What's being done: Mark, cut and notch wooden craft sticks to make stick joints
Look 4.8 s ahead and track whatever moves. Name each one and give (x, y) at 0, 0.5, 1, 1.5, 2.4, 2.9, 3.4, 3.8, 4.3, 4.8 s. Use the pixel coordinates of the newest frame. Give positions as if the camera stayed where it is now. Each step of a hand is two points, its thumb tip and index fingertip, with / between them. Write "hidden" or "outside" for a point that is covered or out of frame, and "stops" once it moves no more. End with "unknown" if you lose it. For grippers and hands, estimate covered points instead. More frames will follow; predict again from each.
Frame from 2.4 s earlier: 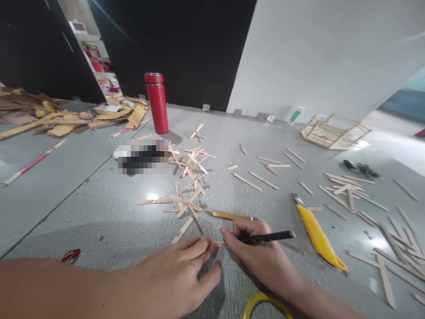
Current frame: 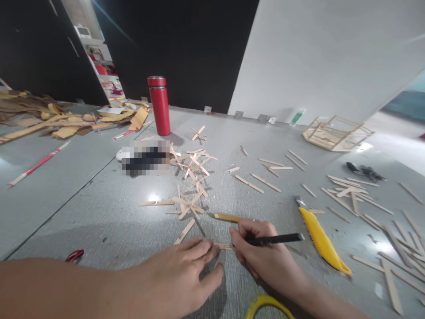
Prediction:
black pen: (271, 239) (270, 242) (271, 242) (271, 240) (275, 228) (274, 228) (275, 228) (267, 257) (262, 253) (262, 254)
wooden craft stick: (222, 246) (221, 246) (222, 246) (222, 246) (220, 256) stops
left hand: (203, 287)/(219, 269) (202, 287)/(221, 271) (203, 287)/(221, 270) (204, 287)/(220, 270) (218, 297)/(210, 289) unknown
right hand: (228, 227)/(243, 252) (231, 230)/(249, 253) (232, 231)/(247, 255) (231, 232)/(246, 256) (234, 222)/(250, 241) (233, 221)/(251, 240) (234, 220)/(250, 241) (222, 238)/(242, 260) stops

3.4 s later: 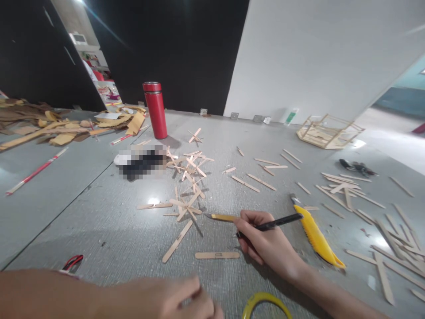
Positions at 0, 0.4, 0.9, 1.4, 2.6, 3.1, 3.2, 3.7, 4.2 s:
black pen: (270, 225) (262, 254) (258, 250) (258, 252) (282, 238) (279, 238) stops
wooden craft stick: (218, 255) (219, 257) (217, 256) (216, 256) (216, 252) (216, 252) (216, 252) (218, 253) (214, 275)
left hand: (199, 315)/(218, 312) (207, 297)/(218, 275) (206, 294)/(218, 275) (207, 293)/(217, 274) outside (164, 312)/(202, 314) unknown
right hand: (230, 220)/(246, 239) (219, 237)/(239, 259) (217, 237)/(236, 257) (218, 237)/(239, 255) (233, 218)/(248, 243) (230, 220)/(245, 243) (230, 220)/(245, 242) (230, 220)/(246, 243) (227, 225)/(244, 244)

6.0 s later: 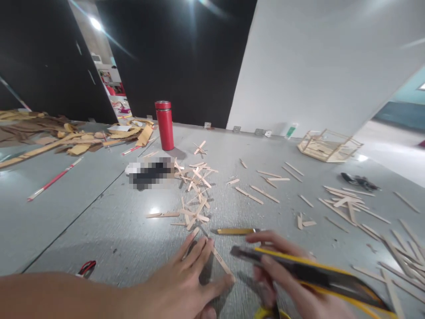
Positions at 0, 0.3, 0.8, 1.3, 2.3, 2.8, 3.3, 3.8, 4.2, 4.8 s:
large yellow utility knife: (312, 277) (312, 249) (284, 259) (279, 264) (269, 275) (274, 283) (277, 280) (273, 279) (274, 277) (279, 278)
left hand: (214, 313)/(234, 279) (212, 311)/(230, 277) (217, 311)/(240, 275) (216, 308)/(237, 274) (180, 308)/(233, 261) (200, 292)/(231, 258) (201, 288)/(233, 256) (204, 285)/(231, 260) (198, 285)/(230, 258) (197, 291)/(227, 260)
right hand: (264, 251)/(255, 247) (259, 230)/(255, 230) (228, 247)/(231, 252) unknown

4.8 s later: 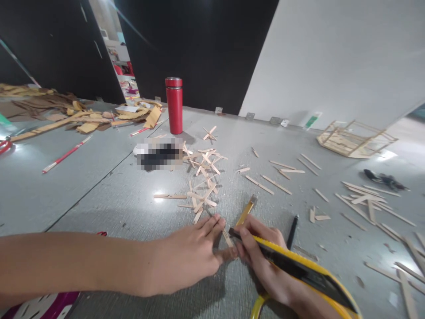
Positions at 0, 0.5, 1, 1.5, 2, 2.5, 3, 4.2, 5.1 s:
large yellow utility knife: (294, 268) (287, 266) (287, 263) (299, 266) (288, 260) (290, 262) (293, 265) hidden (287, 263)
left hand: (202, 269)/(234, 245) (205, 268)/(237, 242) (208, 261)/(235, 240) (210, 259)/(241, 240) (210, 261)/(236, 241) (204, 262)/(238, 240) (211, 263)/(239, 239) (210, 258)/(233, 241) (207, 263)/(236, 241)

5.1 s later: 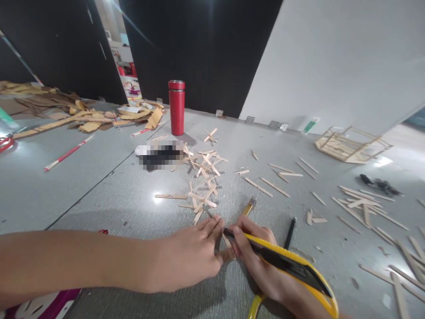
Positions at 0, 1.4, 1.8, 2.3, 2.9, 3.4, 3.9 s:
large yellow utility knife: (284, 262) (286, 261) (281, 268) (288, 254) (287, 257) (286, 259) (283, 263)

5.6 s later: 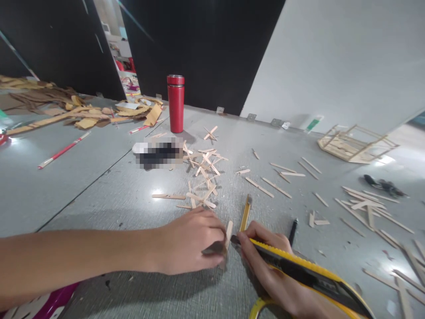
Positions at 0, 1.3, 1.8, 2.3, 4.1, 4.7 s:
wooden craft stick: (228, 238) (224, 245) (218, 232) (221, 222) (227, 215) (225, 217)
large yellow utility knife: (302, 275) (291, 249) (312, 261) (291, 229) stops
left hand: (227, 263)/(225, 249) (222, 275)/(238, 235) (212, 255)/(227, 224) (212, 223)/(216, 230) (231, 224)/(239, 204) (226, 233)/(239, 209)
right hand: (238, 233)/(251, 257) (234, 237)/(244, 251) (246, 222)/(250, 231) (290, 207)/(263, 192) unknown

